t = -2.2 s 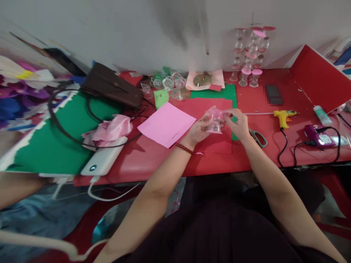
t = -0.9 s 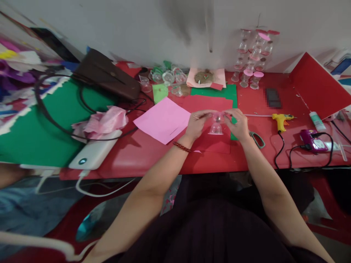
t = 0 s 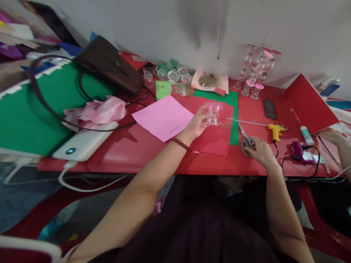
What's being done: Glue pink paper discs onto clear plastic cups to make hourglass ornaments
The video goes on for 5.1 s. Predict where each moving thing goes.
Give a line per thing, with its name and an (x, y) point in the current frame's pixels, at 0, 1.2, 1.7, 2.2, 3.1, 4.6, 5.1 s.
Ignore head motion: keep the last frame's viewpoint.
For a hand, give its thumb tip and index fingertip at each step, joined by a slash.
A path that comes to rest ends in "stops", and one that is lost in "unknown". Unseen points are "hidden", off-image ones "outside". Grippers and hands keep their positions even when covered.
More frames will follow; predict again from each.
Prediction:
clear plastic cup hourglass with pink paper ends: (212, 115) (205, 112) hidden hidden (206, 115) hidden (208, 119)
scissors with grey-green handles: (245, 139) (228, 107) (234, 112) (229, 117) stops
left hand: (212, 112)/(208, 108) (204, 108)/(203, 104) unknown
right hand: (247, 146)/(248, 138) (223, 115)/(227, 107) (226, 118)/(230, 113) (222, 125)/(227, 118) (221, 125)/(224, 119) stops

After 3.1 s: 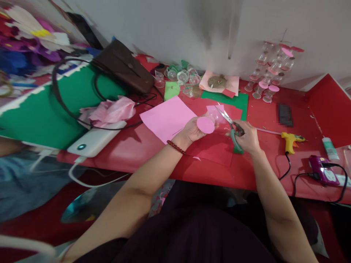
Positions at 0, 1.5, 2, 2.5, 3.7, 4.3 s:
clear plastic cup hourglass with pink paper ends: (211, 119) hidden (212, 123) (210, 123) (228, 126) (226, 125)
scissors with grey-green handles: (232, 124) (232, 125) (231, 125) (237, 124) (250, 116) (248, 119)
right hand: (226, 131)/(230, 125) (227, 132)/(231, 124) (227, 132)/(230, 124) (230, 128)/(234, 126) (234, 124)/(242, 120) (234, 123)/(242, 120)

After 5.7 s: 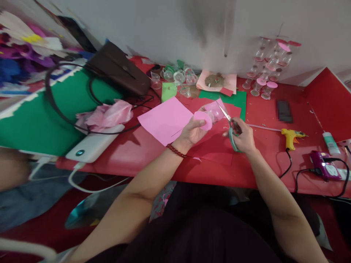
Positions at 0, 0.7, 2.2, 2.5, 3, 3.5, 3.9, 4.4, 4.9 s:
clear plastic cup hourglass with pink paper ends: (210, 116) (208, 116) (210, 124) (215, 125) (223, 127) (225, 123) (212, 112) (210, 113) (209, 113)
scissors with grey-green handles: (230, 122) (232, 122) (235, 125) (242, 120) (244, 116) (247, 118) (239, 115) (231, 119) (230, 121)
left hand: (207, 120)/(211, 105) (206, 124)/(209, 107) (206, 135)/(212, 115) (213, 137)/(219, 113) (219, 142)/(217, 101) (223, 136)/(223, 116) (208, 118)/(213, 108) (206, 119)/(211, 108) (205, 119)/(209, 108)
right hand: (221, 132)/(228, 123) (229, 131)/(230, 126) (232, 131)/(232, 125) (230, 124)/(237, 118) (230, 123)/(239, 118) (231, 122)/(239, 120) (229, 122)/(236, 117) (223, 128)/(230, 122) (221, 129)/(228, 123)

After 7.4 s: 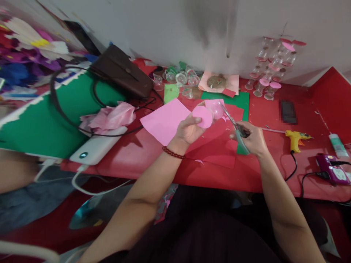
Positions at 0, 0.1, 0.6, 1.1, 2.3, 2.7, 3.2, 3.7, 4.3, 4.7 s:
clear plastic cup hourglass with pink paper ends: (210, 113) (209, 114) (210, 115) (210, 115) (212, 120) stops
scissors with grey-green handles: (235, 126) (235, 126) (236, 126) (236, 124) (235, 123) (242, 120) (235, 123) stops
left hand: (203, 119)/(206, 96) (203, 119)/(206, 97) (203, 121)/(209, 95) (202, 120)/(208, 96) (205, 125)/(214, 104) (205, 123)/(211, 105) (205, 125)/(213, 108) (206, 123)/(214, 105) (207, 122)/(213, 104) (208, 124)/(215, 106)
right hand: (227, 135)/(232, 127) (227, 135)/(232, 127) (228, 135)/(233, 128) (229, 134)/(233, 132) (229, 135)/(233, 131) (232, 131)/(238, 124) (229, 133)/(233, 126) (229, 135)/(233, 131) (229, 133)/(235, 125) (227, 134)/(233, 126)

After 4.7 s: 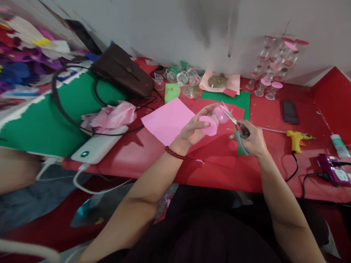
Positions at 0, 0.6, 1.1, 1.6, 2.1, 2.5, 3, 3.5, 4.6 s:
clear plastic cup hourglass with pink paper ends: (214, 120) (214, 119) (215, 120) (228, 137) (217, 120) (217, 123) (215, 124) (214, 124) (214, 127)
scissors with grey-green handles: (236, 123) (236, 124) (244, 119) (252, 123) (239, 121) (238, 124) (238, 127) (247, 122) (239, 128)
left hand: (209, 123)/(216, 106) (209, 122)/(218, 105) (217, 127)/(215, 106) (226, 142)/(231, 124) (213, 125)/(218, 109) (213, 129)/(218, 110) (211, 132)/(218, 109) (211, 132)/(216, 108) (213, 139)/(219, 108)
right hand: (228, 134)/(234, 126) (228, 134)/(233, 131) (234, 127)/(242, 123) (240, 123)/(246, 119) (230, 131)/(238, 123) (230, 132)/(235, 125) (231, 136)/(234, 128) (237, 130)/(242, 124) (234, 136)/(236, 128)

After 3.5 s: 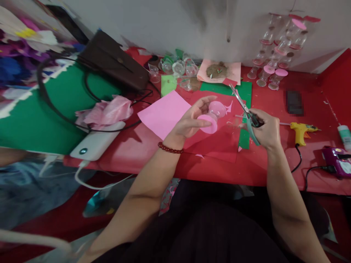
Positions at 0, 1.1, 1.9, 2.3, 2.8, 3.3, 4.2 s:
clear plastic cup hourglass with pink paper ends: (213, 117) (213, 121) (212, 118) (207, 107) (228, 122) (237, 114) (228, 116)
scissors with grey-green handles: (247, 114) (240, 121) (246, 117) (232, 125) (240, 139) stops
left hand: (209, 126)/(215, 100) (212, 134)/(217, 100) (210, 129)/(215, 98) (202, 106)/(211, 95) (230, 136)/(228, 107) (243, 135)/(241, 101) (226, 110)/(229, 109)
right hand: (237, 123)/(243, 116) (235, 129)/(236, 121) (237, 125)/(239, 122) (238, 132)/(237, 125) (239, 112)/(232, 112) (233, 123)/(234, 109) (231, 120)/(231, 108)

